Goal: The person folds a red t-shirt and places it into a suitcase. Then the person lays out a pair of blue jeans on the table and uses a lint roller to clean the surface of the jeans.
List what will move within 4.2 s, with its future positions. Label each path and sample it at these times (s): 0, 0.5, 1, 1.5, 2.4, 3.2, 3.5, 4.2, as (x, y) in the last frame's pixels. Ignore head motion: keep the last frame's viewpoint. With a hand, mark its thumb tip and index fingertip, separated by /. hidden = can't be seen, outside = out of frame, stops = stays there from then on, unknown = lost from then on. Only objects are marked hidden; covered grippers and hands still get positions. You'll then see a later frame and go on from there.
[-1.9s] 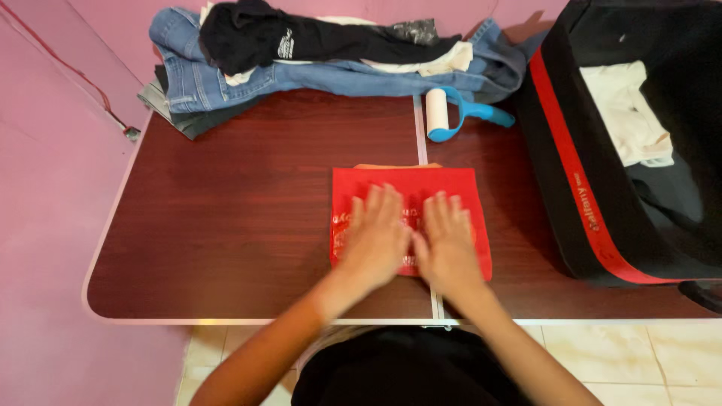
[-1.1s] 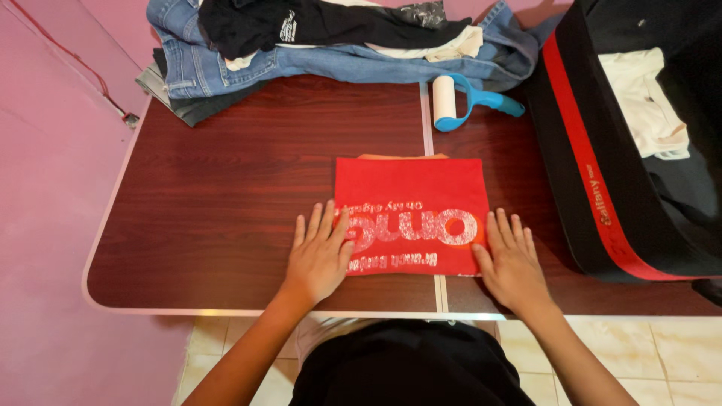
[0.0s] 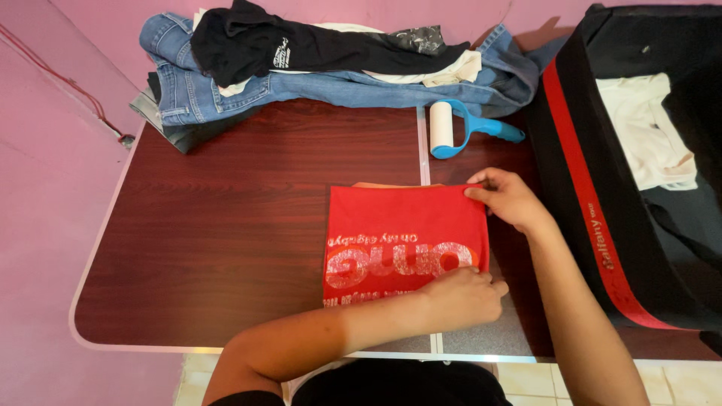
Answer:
red t-shirt: (406, 240) (508, 195) (372, 236) (374, 231) (376, 225) (370, 222) (364, 231) (367, 223)
left hand: (477, 306)/(474, 303) (520, 305)/(534, 293) (298, 311)/(298, 291) (302, 194)/(291, 189) (298, 192)/(287, 178) (306, 242)/(295, 245) (292, 241)/(285, 238) (293, 172)/(291, 170)
right hand: (468, 195)/(469, 190) (490, 105)/(494, 97) (362, 158)/(359, 154) (445, 171)/(447, 172) (437, 178)/(441, 167) (438, 237)/(445, 235) (440, 244)/(442, 246) (429, 169)/(426, 167)

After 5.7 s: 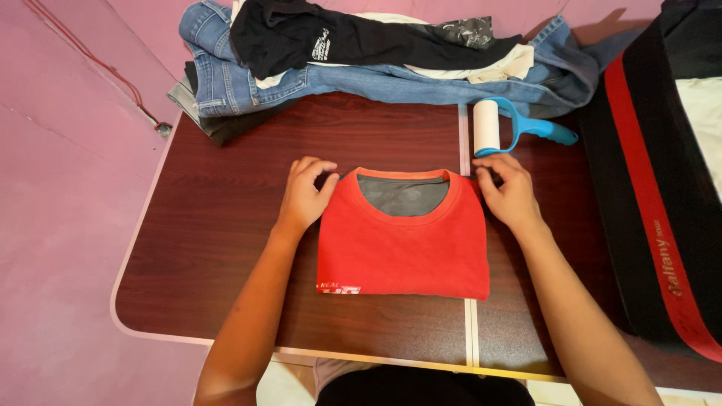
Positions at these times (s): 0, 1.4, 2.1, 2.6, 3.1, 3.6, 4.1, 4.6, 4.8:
red t-shirt: (402, 236) (405, 243) (465, 244) outside outside outside outside (709, 173) outside
left hand: (333, 177)/(333, 168) (353, 243)/(339, 218) (406, 234)/(403, 176) (669, 155)/outside outside outside outside (720, 141)/outside (658, 191)/(653, 180)
right hand: (478, 171)/(475, 162) (470, 249)/(479, 241) (546, 237)/(546, 195) outside outside outside outside outside outside

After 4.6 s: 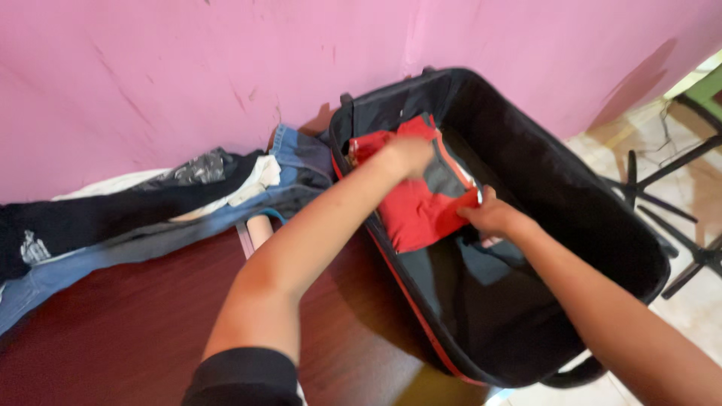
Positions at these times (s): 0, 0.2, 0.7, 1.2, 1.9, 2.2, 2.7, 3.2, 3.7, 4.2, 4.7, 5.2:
red t-shirt: (417, 194) (423, 181) (422, 185) (414, 189) (425, 187) (420, 184) (394, 148) stops
blue jeans: (124, 250) (124, 250) (124, 250) (124, 250) (124, 250) (124, 250) (124, 250) (124, 250) (95, 245) (56, 247) outside (53, 330)
black printed t-shirt: (90, 223) (90, 223) (90, 223) (90, 223) (90, 223) (90, 223) (90, 223) (90, 223) (90, 223) (28, 206) (6, 233) (6, 233)
left hand: (411, 170)/(415, 162) (393, 221)/(393, 211) (387, 201)/(382, 189) (395, 187)/(385, 155) (392, 193)/(390, 154) (396, 181)/(392, 164) (340, 231)/(339, 217) (118, 288)/(106, 267) (103, 260)/(81, 235) (33, 256)/(20, 248) outside (29, 404)/(16, 395)
right hand: (460, 211)/(482, 192) (464, 208)/(476, 192) (478, 209)/(479, 196) (447, 212)/(456, 180) (403, 164)/(399, 133) (410, 163)/(409, 136) (357, 229)/(366, 215) (147, 305)/(151, 280) (113, 225)/(82, 206) (75, 196)/(80, 183) (165, 189)/(152, 175) (103, 289)/(95, 274)

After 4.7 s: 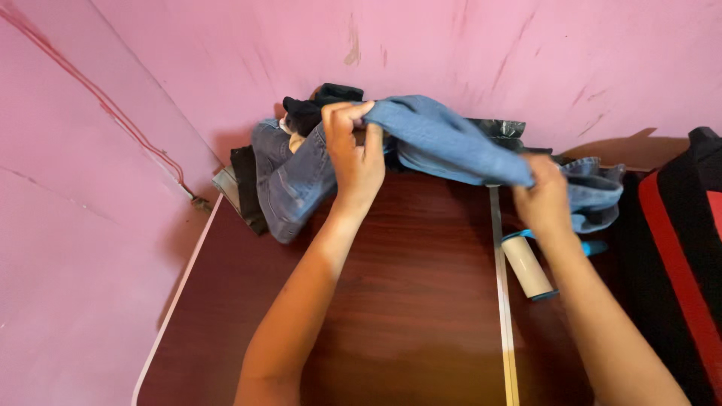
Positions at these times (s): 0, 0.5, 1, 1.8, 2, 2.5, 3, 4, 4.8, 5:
blue jeans: (412, 141) (421, 255) (384, 272) (383, 302) (385, 314) (387, 286) (387, 286) (369, 349) (373, 342) (379, 344)
black printed t-shirt: (327, 104) (327, 104) (327, 104) (327, 104) (327, 104) (418, 163) (416, 152) (403, 188) stops
left hand: (375, 121)/(370, 105) (397, 306)/(399, 295) (352, 285)/(361, 237) (351, 304)/(350, 296) (370, 235)/(371, 228) (362, 163)/(374, 130) (363, 160)/(371, 129) (322, 305)/(311, 298) (268, 260)/(262, 266) (277, 265)/(268, 270)
right hand: (514, 175)/(516, 159) (494, 250)/(507, 237) (410, 363)/(393, 347) (460, 361)/(452, 314) (495, 385)/(462, 309) (464, 201)/(477, 146) (476, 179)/(471, 140) (475, 314)/(476, 308) (585, 320)/(580, 325) (581, 321)/(579, 319)

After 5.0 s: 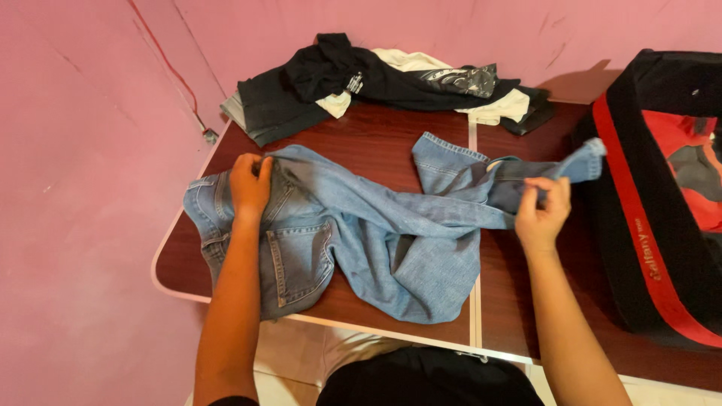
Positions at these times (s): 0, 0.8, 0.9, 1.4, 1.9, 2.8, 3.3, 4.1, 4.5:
blue jeans: (361, 223) (345, 226) (341, 218) (328, 217) (332, 229) (336, 212) (339, 216) (370, 228) (371, 233)
left hand: (269, 159)/(261, 165) (329, 318)/(323, 255) (315, 301)/(320, 257) (216, 252)/(238, 236) (189, 268)/(206, 265) (308, 222)/(297, 188) (312, 222)/(297, 189) (342, 246)/(329, 211) (348, 270)/(335, 230)
right hand: (531, 185)/(529, 183) (452, 208)/(449, 195) (464, 185)/(463, 174) (418, 278)/(420, 246) (416, 283)/(403, 263) (450, 360)/(425, 338) (449, 285)/(417, 270) outside (591, 325)/(584, 295)

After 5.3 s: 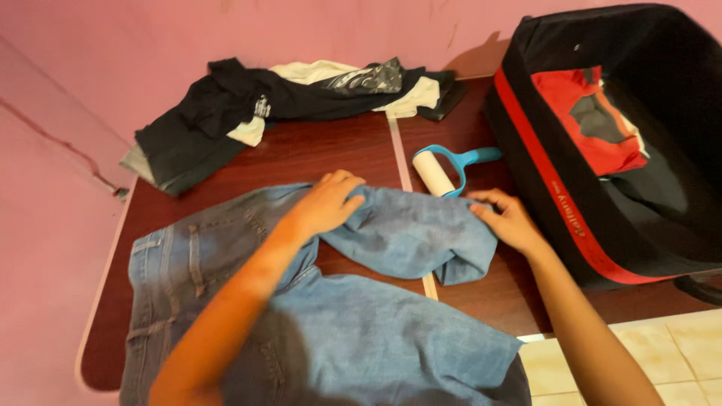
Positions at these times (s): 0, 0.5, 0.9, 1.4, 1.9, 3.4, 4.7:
blue jeans: (305, 276) (316, 272) (301, 276) (309, 273) (315, 277) (250, 290) (235, 288)
blue lint roller: (449, 169) (449, 169) (449, 169) (449, 169) (456, 181) (425, 136) (432, 162)
left hand: (362, 201)/(363, 183) (370, 190)/(369, 182) (362, 192)/(360, 179) (365, 196)/(363, 182) (353, 214)/(338, 196) (197, 253)/(183, 229) (277, 247)/(259, 199)
right hand: (474, 207)/(471, 200) (486, 253)/(495, 256) (497, 292)/(487, 268) (484, 208)/(476, 191) (477, 172)/(474, 163) (431, 155)/(445, 150) (444, 182)/(455, 160)

